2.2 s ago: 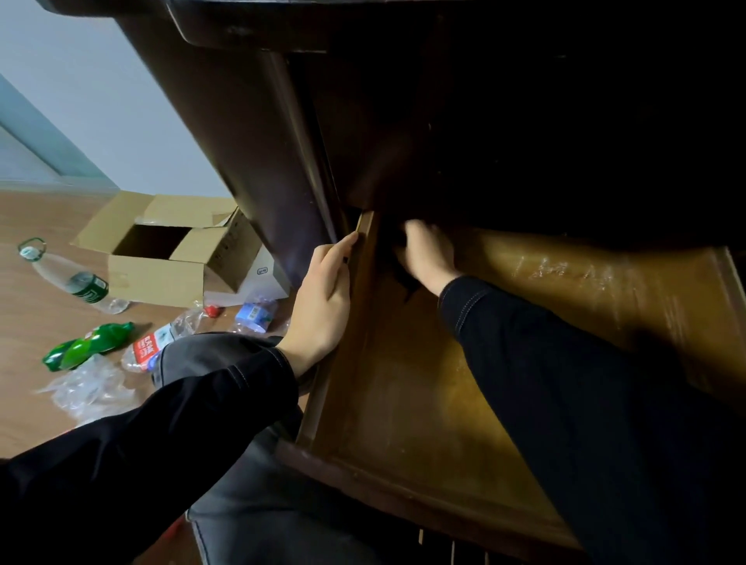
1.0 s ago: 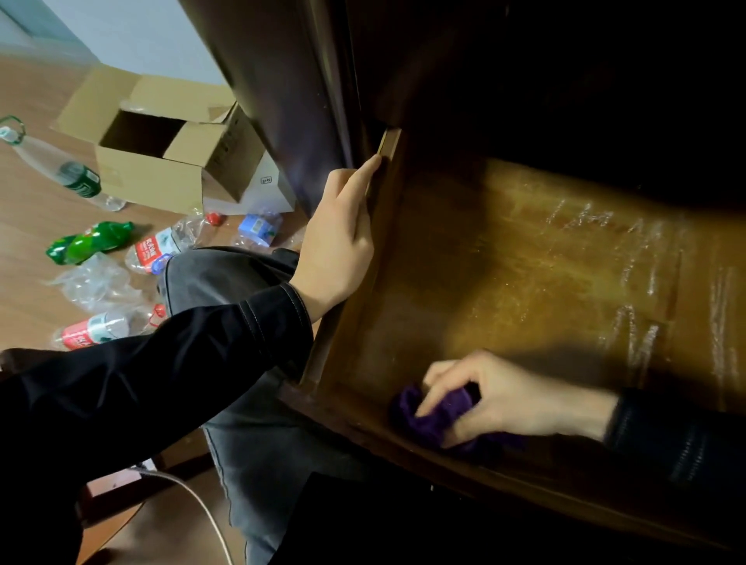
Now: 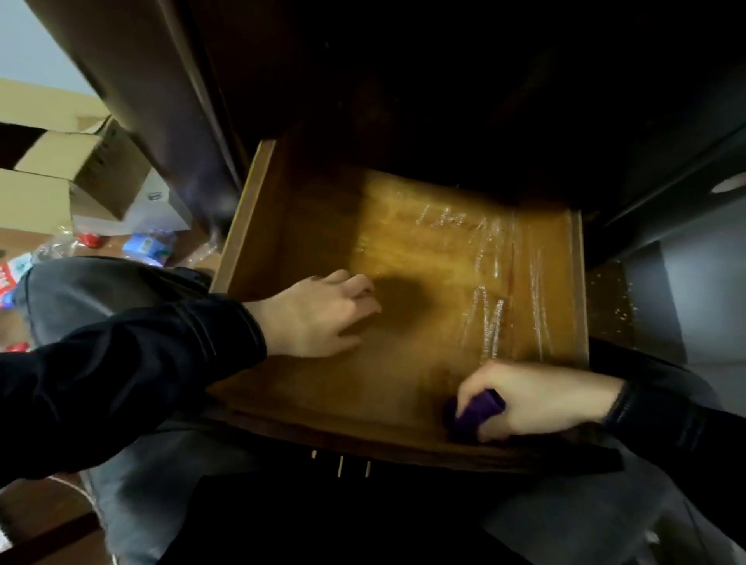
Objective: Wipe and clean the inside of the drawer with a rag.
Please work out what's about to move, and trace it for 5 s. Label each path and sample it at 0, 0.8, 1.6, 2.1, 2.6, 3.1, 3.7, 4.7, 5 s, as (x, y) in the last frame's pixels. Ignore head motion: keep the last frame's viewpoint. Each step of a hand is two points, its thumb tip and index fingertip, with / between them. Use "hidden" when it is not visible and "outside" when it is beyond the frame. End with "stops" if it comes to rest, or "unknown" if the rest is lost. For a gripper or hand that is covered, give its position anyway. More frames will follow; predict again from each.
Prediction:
purple rag: (473, 414) (499, 413) (527, 420) (411, 271) (379, 212) (350, 219) (280, 360) (375, 193) (360, 263)
left hand: (363, 341)/(382, 302) (480, 429)/(494, 391) (516, 436)/(525, 430) (414, 267)/(414, 268) (283, 195)/(307, 196) (276, 203)/(302, 212) (276, 206)/(301, 214) (288, 202)/(310, 208) (329, 236)/(347, 216)
right hand: (473, 437)/(456, 428) (503, 391)/(477, 374) (556, 294)/(542, 293) (403, 317)/(414, 256) (396, 232)/(386, 211) (360, 243)/(347, 217) (315, 378)/(265, 367) (392, 216)/(383, 188) (387, 283)/(358, 253)

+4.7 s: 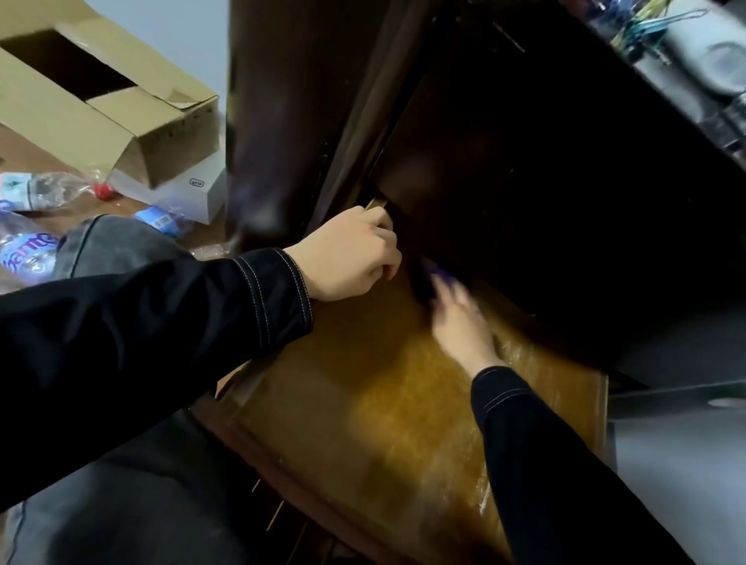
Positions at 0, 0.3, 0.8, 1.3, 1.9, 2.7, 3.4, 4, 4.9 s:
purple rag: (429, 280) (396, 337) (447, 390) (507, 338) (528, 349) (508, 424) (436, 489) (508, 452) (552, 376)
left hand: (378, 262)/(391, 274) (400, 307)/(418, 295) (438, 369)/(463, 345) (507, 337)/(514, 321) (526, 355)/(521, 346) (502, 438)/(509, 427) (418, 487)/(442, 489) (504, 452)/(520, 449) (552, 370)/(550, 363)
right hand: (437, 307)/(437, 278) (413, 367)/(398, 328) (476, 411)/(455, 367) (563, 410)/(539, 402) (577, 405)/(560, 402) (596, 410)/(578, 393) (598, 411)/(575, 400) (597, 411)/(576, 401) (596, 407)/(579, 393)

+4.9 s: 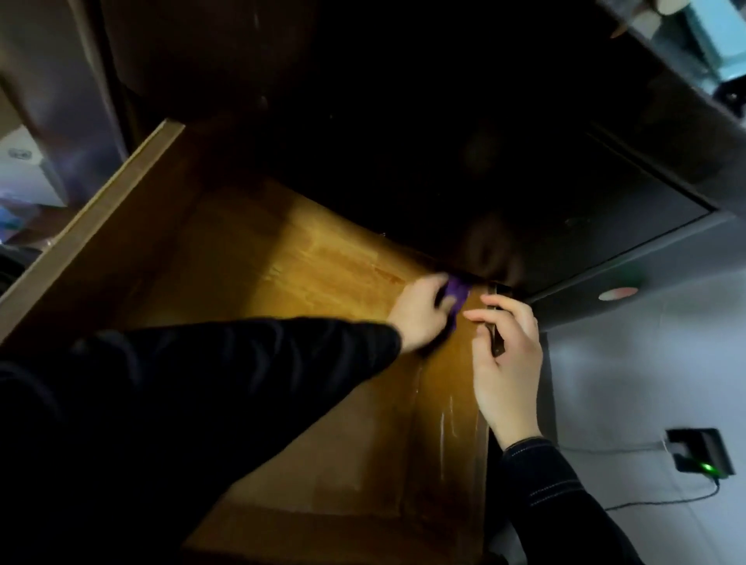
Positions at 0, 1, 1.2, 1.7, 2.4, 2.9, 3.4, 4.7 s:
purple rag: (448, 303) (432, 426) (426, 499) (457, 529) (441, 521) (442, 335) (418, 348) (417, 348)
left hand: (445, 296)/(446, 290) (428, 457)/(427, 428) (419, 524)/(427, 507) (416, 508)/(445, 517) (404, 499)/(437, 506) (422, 331)/(441, 335) (389, 375)/(420, 350) (394, 376)/(415, 354)

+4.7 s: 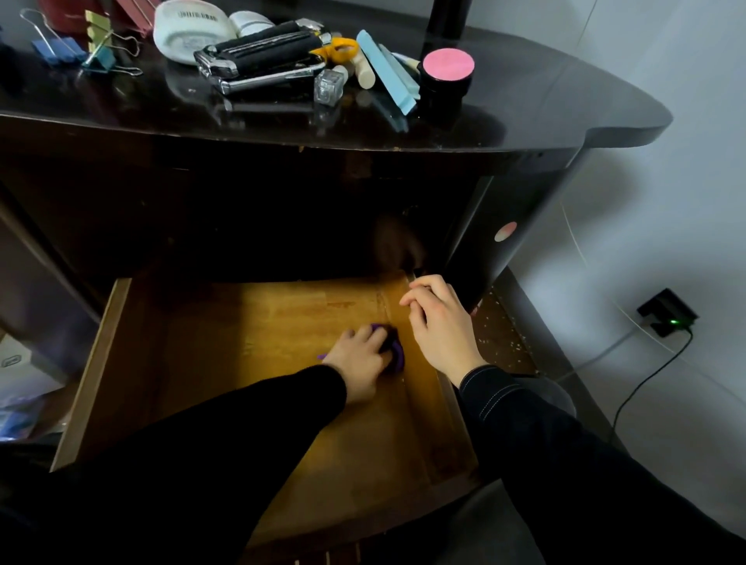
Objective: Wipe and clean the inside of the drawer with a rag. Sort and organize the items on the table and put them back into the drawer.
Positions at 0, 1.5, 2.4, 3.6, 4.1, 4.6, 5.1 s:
purple rag: (385, 347) (522, 55) (517, 71) stops
dark red bottle: (70, 14) (70, 14) outside (191, 461) (165, 497) (148, 515) outside
white bottle with red cap: (192, 30) (192, 30) (174, 17) (250, 425) (212, 470) (185, 497) (175, 515)
left hand: (377, 377)/(387, 352) (388, 113)/(389, 106) outside (206, 448)/(190, 388) (171, 451)/(180, 422) (160, 461)/(165, 439) (143, 183)/(136, 181)
right hand: (415, 305)/(407, 304) (494, 73)/(530, 25) (154, 25)/outside (232, 426)/(255, 392) (231, 453)/(241, 417) (208, 479)/(224, 443) (217, 187)/(191, 190)

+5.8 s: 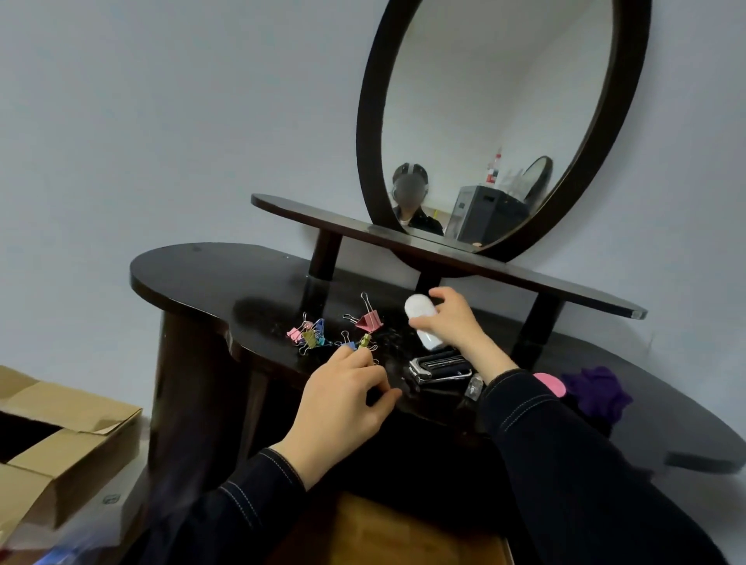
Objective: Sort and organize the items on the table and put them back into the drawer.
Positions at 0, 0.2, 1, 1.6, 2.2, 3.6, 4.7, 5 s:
small white oval bottle: (424, 320) (446, 313) outside outside hidden hidden hidden hidden
light blue pen: (508, 374) (508, 374) (508, 374) (508, 374) (508, 374) (507, 364) (519, 363) (522, 363)
pale green pen: (503, 378) (503, 378) (503, 378) (503, 378) (503, 378) (503, 378) (518, 378) (522, 377)
black and silver stapler: (441, 369) (441, 369) (441, 369) (441, 369) (441, 369) (437, 353) (424, 356) (424, 356)
left hand: (397, 393)/(379, 399) (389, 404)/(386, 398) outside outside (460, 385)/(460, 370) (444, 364)/(435, 340) (533, 394)/(502, 376) (518, 373)/(505, 368)
right hand: (409, 325)/(428, 295) (428, 307)/(446, 287) outside outside (520, 396)/(515, 382) (495, 369)/(514, 360) (537, 371)/(545, 362) (535, 370)/(549, 338)

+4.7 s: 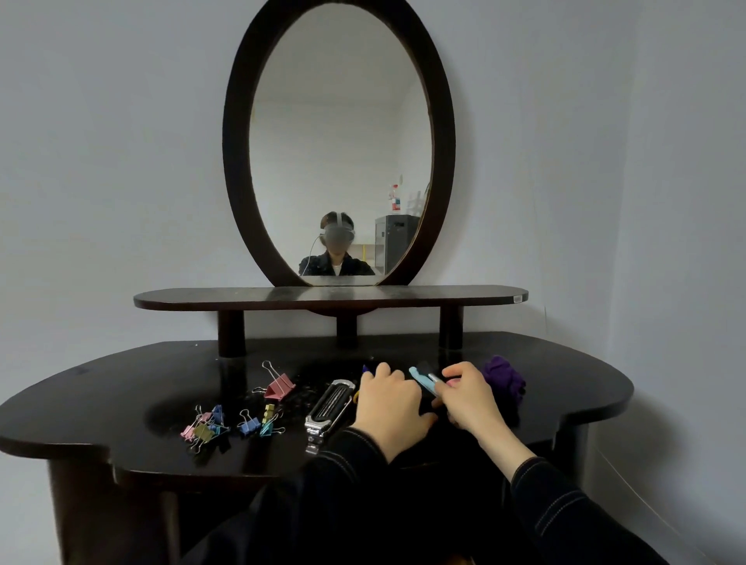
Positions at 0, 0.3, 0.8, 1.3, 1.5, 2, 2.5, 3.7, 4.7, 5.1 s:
light blue pen: (424, 380) (427, 379) (418, 346) outside outside outside outside outside outside outside
pale green pen: (421, 395) (424, 394) (363, 390) outside outside outside outside outside outside outside
left hand: (432, 409)/(405, 400) (413, 394)/(402, 393) (355, 354)/(353, 365) outside outside outside outside outside outside outside
right hand: (438, 382)/(444, 371) (435, 382)/(441, 349) (455, 351)/(448, 333) outside outside outside outside outside outside outside

